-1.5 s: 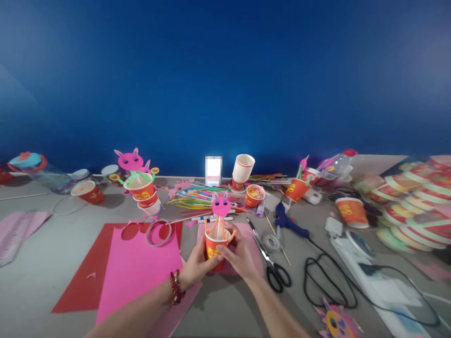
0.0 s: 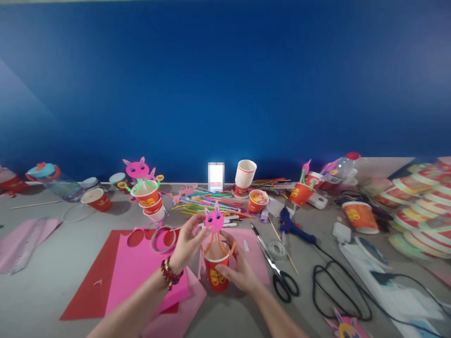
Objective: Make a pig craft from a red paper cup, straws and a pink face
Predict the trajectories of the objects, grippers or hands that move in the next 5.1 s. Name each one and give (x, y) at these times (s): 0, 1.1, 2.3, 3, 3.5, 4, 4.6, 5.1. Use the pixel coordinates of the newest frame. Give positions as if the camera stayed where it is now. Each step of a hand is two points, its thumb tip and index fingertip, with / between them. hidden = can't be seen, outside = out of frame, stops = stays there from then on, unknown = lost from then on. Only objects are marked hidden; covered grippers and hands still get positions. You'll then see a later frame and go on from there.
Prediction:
red paper cup pig craft with straws and pink face: (217, 263) (216, 270) (216, 273) (216, 272) (216, 271) (216, 270) (217, 268) (217, 264)
left hand: (210, 226)/(210, 219) (212, 218)/(216, 220) (213, 234)/(215, 226) (213, 235)/(212, 224) (216, 233)/(216, 226) (217, 235)/(218, 223) (221, 241)/(223, 228) (209, 235)/(215, 214)
right hand: (217, 266)/(221, 233) (218, 276)/(218, 236) (220, 281)/(217, 237) (220, 280)/(219, 237) (219, 279)/(219, 237) (219, 278)/(219, 237) (219, 275)/(221, 234) (220, 270)/(221, 232)

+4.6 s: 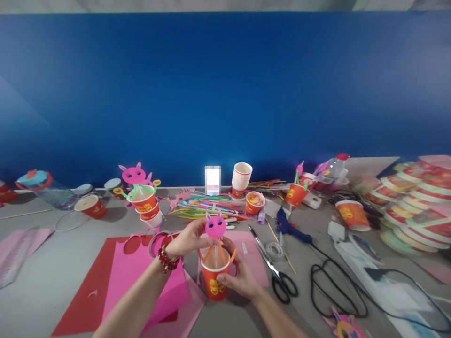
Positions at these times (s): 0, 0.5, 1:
red paper cup pig craft with straws and pink face: (216, 271) (217, 267) (218, 261)
left hand: (220, 244)/(221, 231) (207, 238)/(213, 216) (216, 260)/(216, 220)
right hand: (218, 279)/(220, 237) (219, 273)/(220, 235) (219, 259)/(223, 228)

